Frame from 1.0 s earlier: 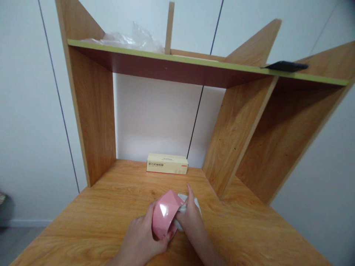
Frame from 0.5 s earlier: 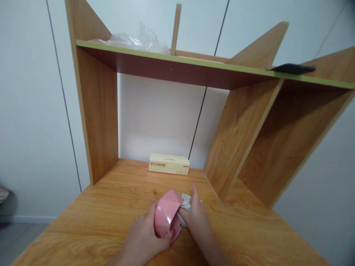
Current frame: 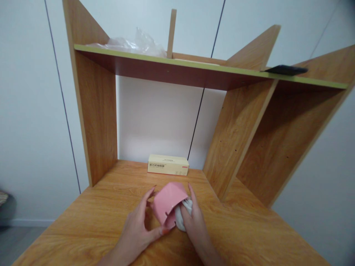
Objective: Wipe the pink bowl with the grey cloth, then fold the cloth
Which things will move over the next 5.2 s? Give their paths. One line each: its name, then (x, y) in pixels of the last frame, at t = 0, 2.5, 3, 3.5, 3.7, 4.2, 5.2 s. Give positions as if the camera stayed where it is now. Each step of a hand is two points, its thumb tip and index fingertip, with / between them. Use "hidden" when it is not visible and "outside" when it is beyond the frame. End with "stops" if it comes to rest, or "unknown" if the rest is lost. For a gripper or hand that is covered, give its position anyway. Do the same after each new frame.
pink faceted bowl: (169, 204) (172, 204) (167, 209) (168, 214) (169, 216) (170, 206) (172, 202)
grey cloth: (182, 216) (184, 221) (180, 222) (187, 212) (188, 212) (181, 228) (181, 224)
left hand: (167, 229)/(154, 191) (168, 233)/(153, 190) (172, 235)/(157, 196) (165, 236)/(162, 197) (164, 241)/(164, 200) (172, 236)/(159, 198) (168, 228)/(155, 193)

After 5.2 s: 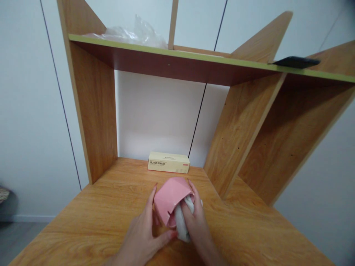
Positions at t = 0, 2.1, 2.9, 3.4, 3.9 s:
pink faceted bowl: (172, 200) (168, 205) (173, 212) (167, 215) (168, 209)
grey cloth: (182, 222) (182, 235) (184, 242) (187, 225) (186, 231)
left hand: (169, 226)/(156, 191) (164, 230)/(159, 196) (168, 237)/(163, 196) (167, 231)/(159, 189) (164, 234)/(158, 192)
right hand: (183, 200)/(188, 184) (175, 204)/(183, 184) (178, 208)/(176, 194) (183, 209)/(187, 183) (181, 204)/(188, 182)

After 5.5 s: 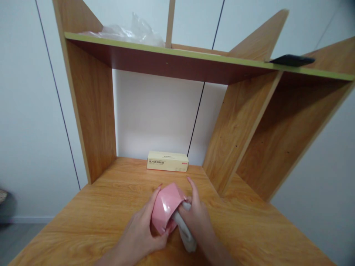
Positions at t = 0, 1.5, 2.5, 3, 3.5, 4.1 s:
pink faceted bowl: (168, 208) (156, 194) (198, 193) stops
grey cloth: (185, 230) (170, 235) (170, 235) (169, 234) (155, 221) (159, 220)
left hand: (167, 229)/(159, 188) (152, 197)/(143, 183) (149, 218)/(162, 201) (151, 219)/(155, 212) (122, 194)/(127, 181) (134, 200)/(142, 190)
right hand: (179, 202)/(186, 181) (162, 191)/(164, 178) (207, 193)/(202, 194) (188, 199)/(183, 200) (176, 229)/(177, 226) (189, 213)/(184, 212)

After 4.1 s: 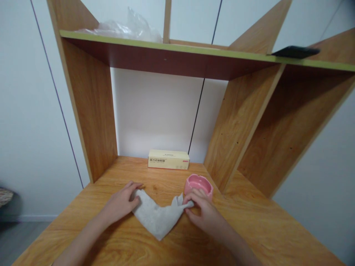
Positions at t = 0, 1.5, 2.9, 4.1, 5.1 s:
grey cloth: (161, 217) (171, 253) (159, 246) (210, 218) (210, 218)
left hand: (136, 198)/(143, 188) (137, 232)/(150, 223) (147, 213)/(148, 222) (152, 206)/(159, 194) (160, 213)/(163, 200)
right hand: (190, 210)/(185, 209) (210, 250)/(209, 243) (177, 228)/(179, 233) (160, 230)/(154, 204) (152, 239)/(152, 211)

